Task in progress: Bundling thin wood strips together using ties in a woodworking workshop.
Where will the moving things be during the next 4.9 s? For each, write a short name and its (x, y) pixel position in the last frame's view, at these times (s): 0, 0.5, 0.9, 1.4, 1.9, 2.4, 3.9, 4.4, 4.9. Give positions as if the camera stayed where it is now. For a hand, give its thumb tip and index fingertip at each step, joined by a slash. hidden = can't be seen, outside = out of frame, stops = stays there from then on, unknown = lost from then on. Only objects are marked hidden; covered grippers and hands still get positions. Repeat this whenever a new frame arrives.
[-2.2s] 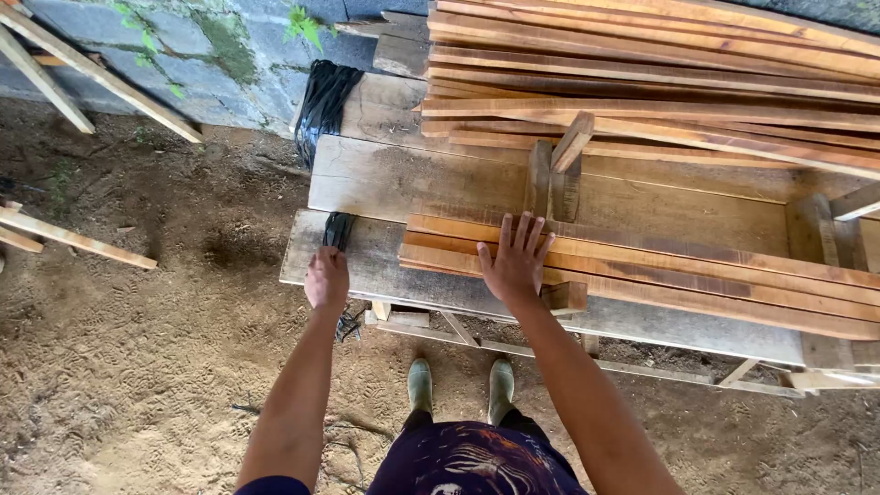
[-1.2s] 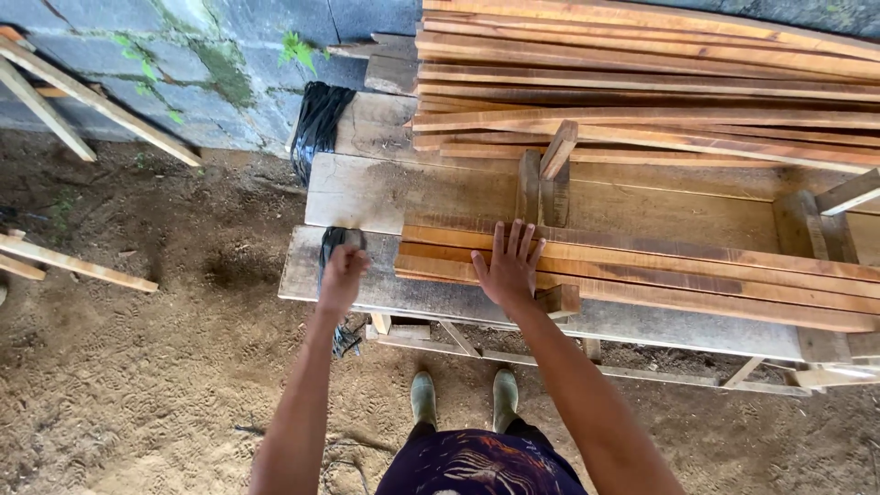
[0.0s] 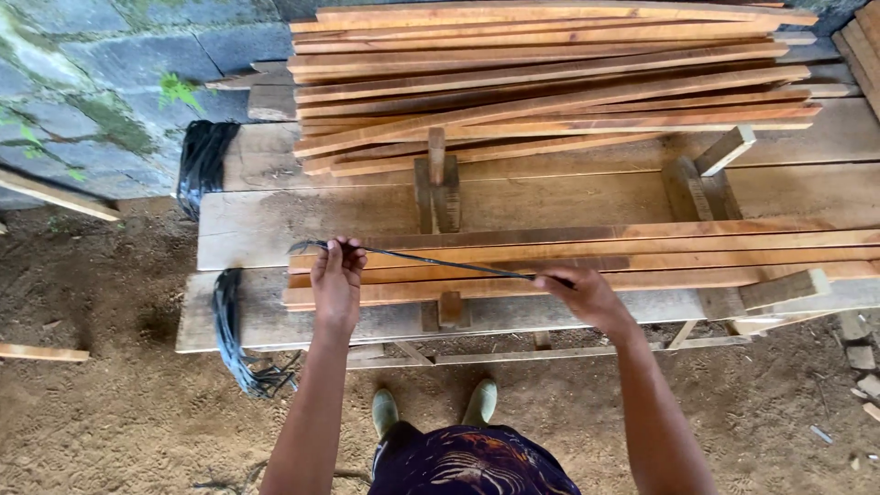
black plastic tie strip: (447, 264) (490, 254) (567, 253) (573, 226) (577, 239) (572, 237) (531, 264) (517, 266) (509, 260)
left hand: (329, 242)/(341, 240) (382, 246)/(394, 245) (462, 221)/(474, 226) (457, 210)/(439, 197) (526, 338)/(532, 345) (512, 308)/(511, 302) (486, 315)/(502, 304) (501, 302)/(508, 298) (508, 271)/(512, 272)
right hand: (539, 283)/(535, 283) (599, 271)/(609, 257) (504, 250)/(507, 228) (539, 213)/(538, 208) (517, 219)/(517, 215) (506, 233)/(507, 239) (511, 237)/(504, 242) (512, 246)/(501, 240) (497, 240)/(490, 235)

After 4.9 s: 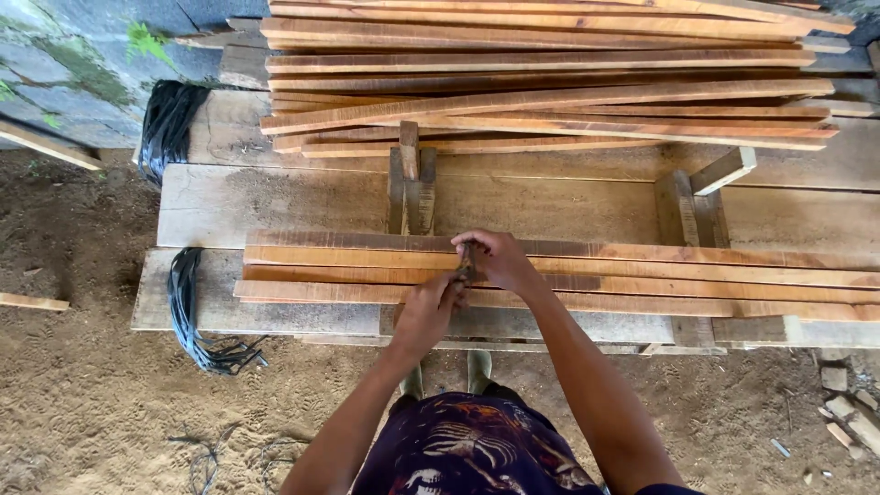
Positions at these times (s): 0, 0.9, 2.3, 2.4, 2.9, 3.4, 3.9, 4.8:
black plastic tie strip: (465, 271) (456, 266) (443, 257) (442, 259) (448, 254) (451, 258) (452, 258) (452, 269)
left hand: (461, 283)/(466, 284) (456, 223)/(461, 218) (443, 219)/(442, 214) (446, 220)/(444, 216) (460, 220)/(456, 220) (466, 224)/(464, 221) (463, 222)/(463, 219) (457, 239)/(462, 251)
right hand: (454, 247)/(450, 240) (462, 226)/(455, 222) (497, 199)/(490, 203) (495, 204)/(492, 207) (475, 212)/(477, 211) (468, 219)/(472, 220) (469, 226)/(469, 221) (473, 246)/(464, 239)

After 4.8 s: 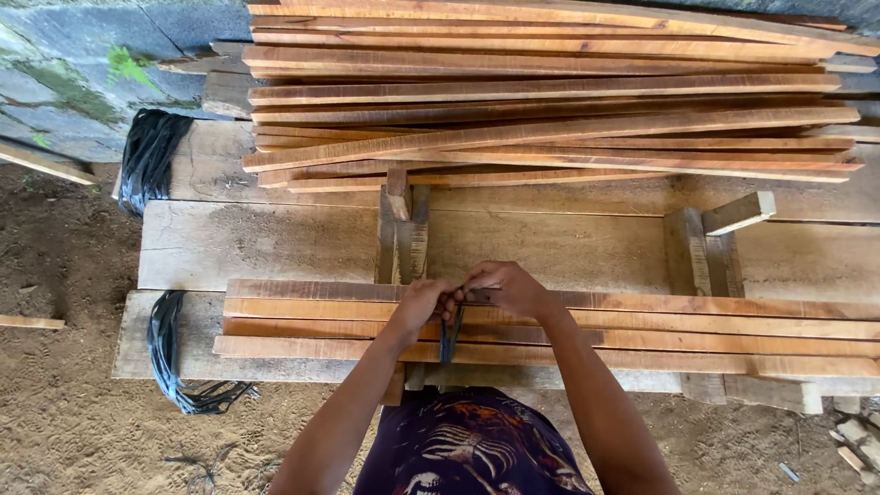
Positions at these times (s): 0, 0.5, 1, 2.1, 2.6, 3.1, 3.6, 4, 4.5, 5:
black plastic tie strip: (448, 319) (449, 313) (449, 313) (456, 300) (447, 303) (453, 298) (434, 299) stops
left hand: (453, 284)/(459, 297) (462, 276)/(468, 275) (454, 270)/(458, 279) (447, 275)/(450, 282) (447, 280)/(447, 291) (446, 293)/(443, 304) (408, 255)/(420, 269) (424, 264)/(428, 287) stops
right hand: (471, 297)/(461, 288) (471, 284)/(455, 275) (466, 290)/(464, 285) (468, 226)/(475, 237) (449, 282)/(457, 282) (460, 247)/(469, 254) (449, 225)/(443, 237) (452, 224)/(463, 234) (439, 224)/(447, 237) (440, 226)/(446, 245)

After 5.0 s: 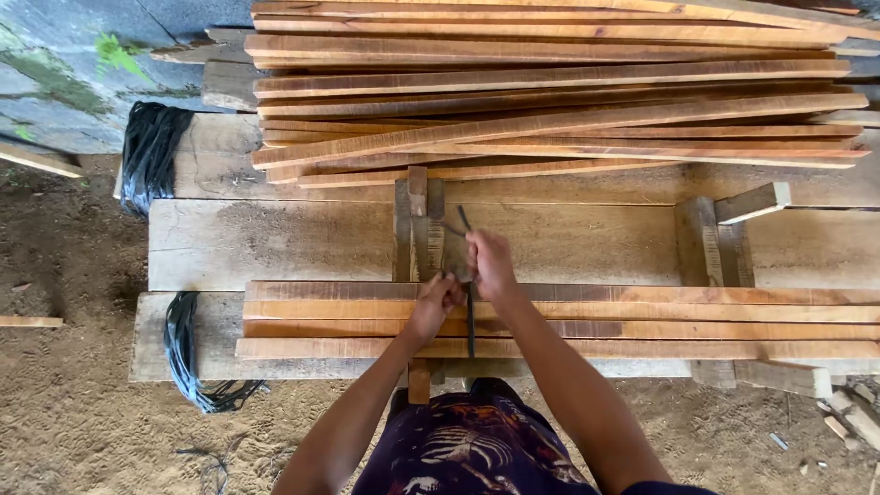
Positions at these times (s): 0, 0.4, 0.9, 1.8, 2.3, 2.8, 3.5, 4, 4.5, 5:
black plastic tie strip: (470, 305) (460, 307) (463, 306) (463, 310) (461, 311) (461, 310) (456, 309) (459, 314) (458, 315) (457, 321)
left hand: (450, 272)/(455, 291) (451, 276)/(450, 300) (451, 286)/(455, 301) (459, 301)/(467, 301) (461, 278)/(452, 310) (456, 277)/(453, 312) (445, 277)/(446, 305) (451, 278)/(443, 314) (454, 273)/(436, 306) (456, 286)/(440, 328)
right hand: (467, 230)/(474, 250) (450, 232)/(451, 247) (451, 228)/(453, 243) (462, 223)/(466, 240) (461, 223)/(460, 243) (448, 232)/(451, 245) (462, 221)/(458, 243) (446, 236)/(455, 249) (451, 228)/(451, 248) (449, 242)/(452, 256)

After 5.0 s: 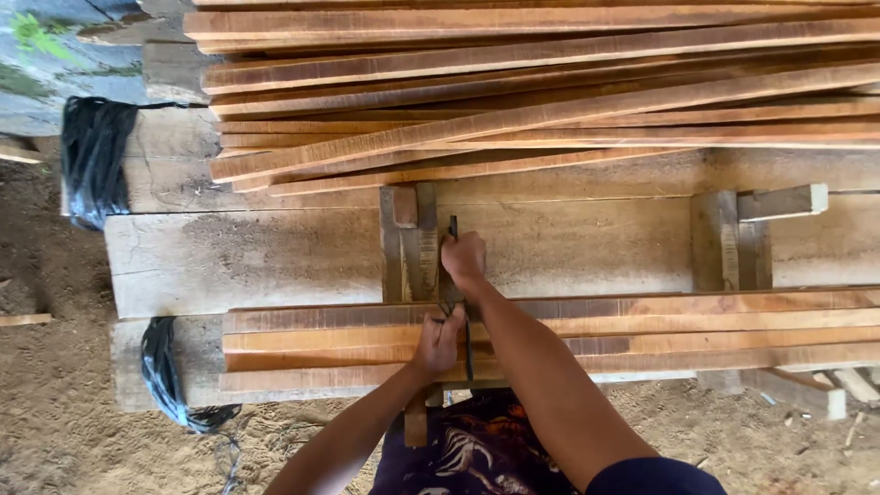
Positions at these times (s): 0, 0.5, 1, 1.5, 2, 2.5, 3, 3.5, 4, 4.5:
black plastic tie strip: (466, 327) (472, 310) (478, 302) (468, 303) (471, 299) (485, 320) stops
left hand: (465, 301)/(448, 346) (479, 275)/(467, 298) (463, 241)/(456, 260) (471, 266)/(456, 300) (475, 277)/(466, 286) (485, 287)/(481, 285) (476, 295)/(476, 288) (486, 293)/(479, 285) (475, 281)/(470, 281) (477, 295)/(466, 283)
right hand: (455, 235)/(459, 251) (501, 225)/(496, 243) (477, 323)/(481, 311) (476, 320)/(472, 290) (477, 325)/(473, 292) (511, 320)/(496, 291) (502, 292)/(504, 257) (490, 270)/(488, 248) (485, 310)/(480, 292) (487, 309)/(482, 295)

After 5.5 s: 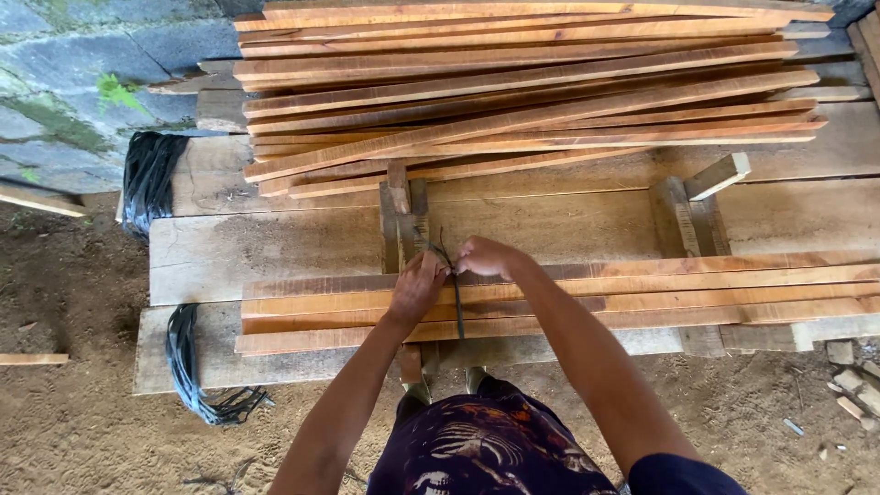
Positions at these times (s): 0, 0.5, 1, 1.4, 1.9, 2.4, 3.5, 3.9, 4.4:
left hand: (451, 269)/(437, 268) (455, 280)/(446, 270) (448, 271)/(442, 269) (448, 280)/(447, 282) (442, 279)/(444, 290) (442, 284)/(439, 294) (347, 295)/(330, 269) stops
right hand: (459, 270)/(458, 271) (454, 268)/(456, 271) (456, 267)/(460, 269) (457, 259)/(461, 259) (448, 245)/(469, 262) (448, 253)/(459, 257) (463, 275)/(480, 260) (458, 260)/(487, 277) (473, 250)/(485, 255)

